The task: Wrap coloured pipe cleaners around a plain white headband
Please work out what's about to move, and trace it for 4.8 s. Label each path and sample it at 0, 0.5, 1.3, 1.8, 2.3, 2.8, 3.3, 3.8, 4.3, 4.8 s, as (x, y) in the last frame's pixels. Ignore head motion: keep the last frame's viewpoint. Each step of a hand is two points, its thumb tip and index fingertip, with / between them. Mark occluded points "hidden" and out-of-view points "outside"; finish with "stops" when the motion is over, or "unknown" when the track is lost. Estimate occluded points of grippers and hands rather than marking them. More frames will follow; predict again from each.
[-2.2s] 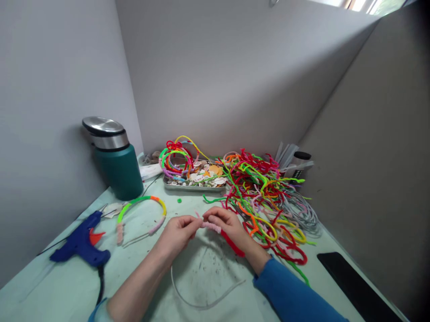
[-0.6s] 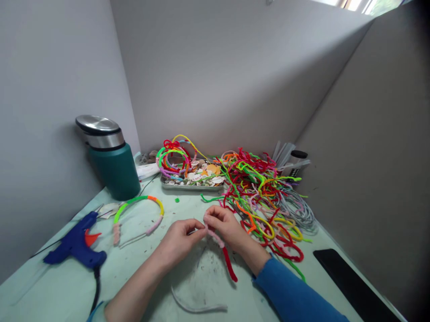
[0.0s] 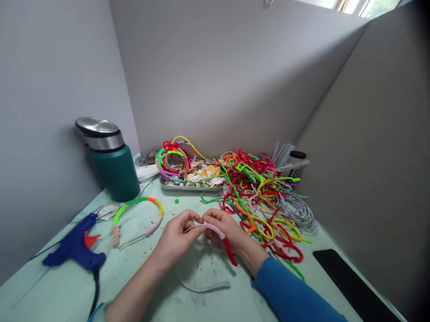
white headband partly wrapped in red and pink: (184, 284) (180, 283) (174, 286) (176, 279) (182, 287) (178, 286) (174, 277) (179, 282) (173, 278) (181, 287)
pale pink pipe cleaner: (214, 228) (210, 224) (205, 228) (200, 227) (201, 228) (200, 222) (198, 224) (199, 221) hidden hidden
left hand: (207, 224)/(205, 224) (203, 219)/(205, 223) (203, 221)/(198, 236) (204, 226)/(199, 221) (196, 230)/(200, 225) (199, 219)/(198, 226) (198, 216)/(195, 222) (199, 220)/(197, 225) (200, 218)/(197, 223) (198, 222)/(204, 222)
right hand: (205, 217)/(205, 223) (209, 210)/(203, 224) (202, 224)/(200, 224) (202, 220)/(200, 221) (203, 221)/(201, 222) (201, 222)/(199, 225) (200, 222)/(199, 224) (200, 220)/(201, 224) (198, 226)/(202, 231) (202, 220)/(206, 225)

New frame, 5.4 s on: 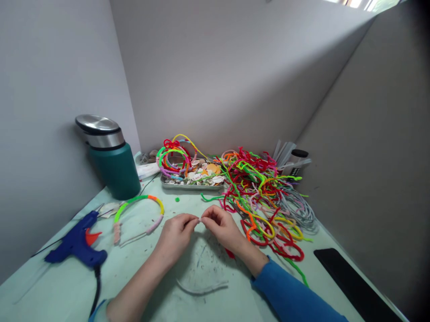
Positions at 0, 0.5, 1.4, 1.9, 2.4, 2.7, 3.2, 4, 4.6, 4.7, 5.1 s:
white headband partly wrapped in red and pink: (179, 284) (175, 274) (181, 282) (176, 275) (173, 274) (171, 273) (181, 282) (175, 285) stops
left hand: (198, 219)/(201, 225) (202, 222)/(200, 230) (202, 221)/(202, 230) (200, 215)/(198, 231) (199, 216)/(191, 228) (199, 220)/(192, 228) (198, 219)/(201, 219) (197, 219)/(200, 224) (194, 219)/(195, 224) stops
right hand: (202, 219)/(204, 220) (203, 220)/(200, 222) (203, 219)/(202, 221) (203, 220)/(201, 222) (202, 225)/(200, 227) (202, 227)/(199, 229) (204, 218)/(203, 219) (204, 215)/(202, 221) (209, 209)/(200, 215) (208, 212)/(200, 217) (201, 223)/(200, 223)

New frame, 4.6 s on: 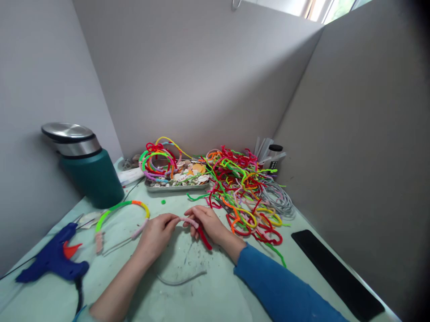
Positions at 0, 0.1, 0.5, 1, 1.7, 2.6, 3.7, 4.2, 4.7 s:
white headband partly wrapped in red and pink: (161, 280) (161, 281) (162, 282) (162, 283) (159, 292) (159, 287) (157, 280) stops
pale pink pipe cleaner: (191, 222) (191, 222) (188, 224) (195, 227) (195, 235) (195, 232) (197, 228) (196, 228) (193, 230)
left hand: (179, 218)/(181, 224) (179, 219)/(181, 224) (183, 220)/(183, 226) (184, 223)/(186, 227) (186, 229)/(188, 234) (184, 225)/(186, 225) (183, 216)/(183, 228) (184, 218)/(182, 227) (179, 219)/(176, 228)
right hand: (193, 208)/(186, 214) (192, 210)/(185, 216) (186, 221)/(185, 222) (214, 204)/(212, 205) (231, 196)/(232, 204) (196, 198)/(191, 207) (183, 201)/(183, 210) (185, 201)/(184, 211) (181, 206)/(188, 215)

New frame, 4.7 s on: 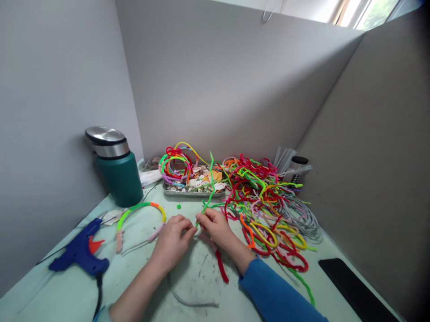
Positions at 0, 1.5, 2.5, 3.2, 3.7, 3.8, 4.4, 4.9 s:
white headband partly wrapped in red and pink: (173, 292) (172, 289) (171, 296) (177, 295) (185, 286) (185, 285) (183, 278) (179, 274)
pale pink pipe cleaner: (209, 241) (207, 234) (211, 240) (216, 240) (215, 234) (214, 231) (206, 219) (201, 220)
green pipe cleaner: (213, 188) (208, 197) (197, 202) (198, 204) (197, 201) (197, 200) (193, 195) (193, 196)
left hand: (195, 227)/(192, 236) (191, 227)/(194, 233) (200, 233)/(199, 239) (201, 234)/(201, 241) (202, 232)/(207, 231) (200, 229)/(204, 229) (193, 217)/(192, 214) (194, 220)/(193, 220)
right hand: (198, 214)/(204, 224) (197, 220)/(204, 228) (197, 222)/(201, 226) (200, 228)/(205, 227) (202, 229)/(203, 230) (201, 227)/(203, 229) (197, 227)/(198, 229) (202, 216)/(197, 222)

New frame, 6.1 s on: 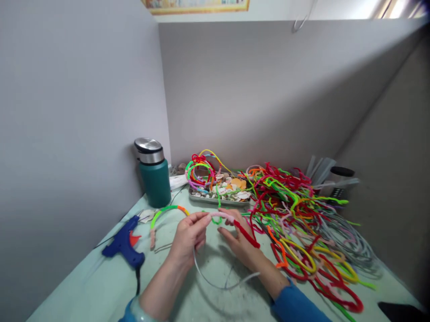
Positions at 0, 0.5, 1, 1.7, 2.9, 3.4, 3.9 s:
white headband partly wrapped in red and pink: (200, 272) (197, 258) (196, 256) (196, 260) (194, 286) (196, 285) (199, 289)
pale pink pipe cleaner: (224, 216) (212, 207) (207, 204) (210, 211) hidden hidden hidden
green pipe cleaner: (219, 201) (263, 219) (259, 200) (270, 246) (283, 304) (283, 227) (296, 267)
left hand: (211, 216)/(209, 217) (204, 212)/(201, 213) (199, 213)/(192, 221) (202, 215)/(195, 223) (222, 235)/(215, 238) (222, 232)/(219, 235) (217, 232)/(219, 231)
right hand: (220, 229)/(218, 214) (225, 225)/(219, 215) (222, 233)/(219, 214) (228, 234)/(221, 214) (230, 247)/(217, 250) (225, 231)/(223, 233) (225, 234)/(222, 234)

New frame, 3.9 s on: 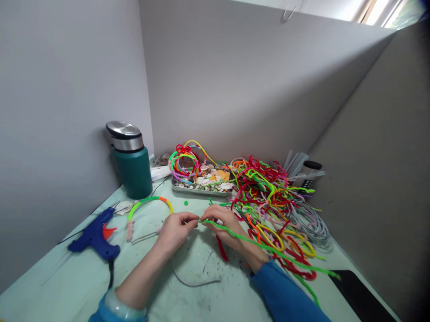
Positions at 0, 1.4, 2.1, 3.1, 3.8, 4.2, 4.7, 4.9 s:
white headband partly wrapped in red and pink: (177, 276) (180, 279) (180, 278) (179, 281) (222, 253) (172, 268) (182, 280) (182, 281)
green pipe cleaner: (267, 249) (269, 199) (219, 170) (276, 228) (213, 198) (202, 191) (206, 189) (209, 184)
left hand: (198, 221)/(201, 221) (202, 223)/(206, 224) (202, 221)/(205, 223) (205, 224)/(203, 228) (203, 219)/(198, 229) (203, 217)/(195, 225) (202, 222)/(204, 220) (201, 221)/(203, 222)

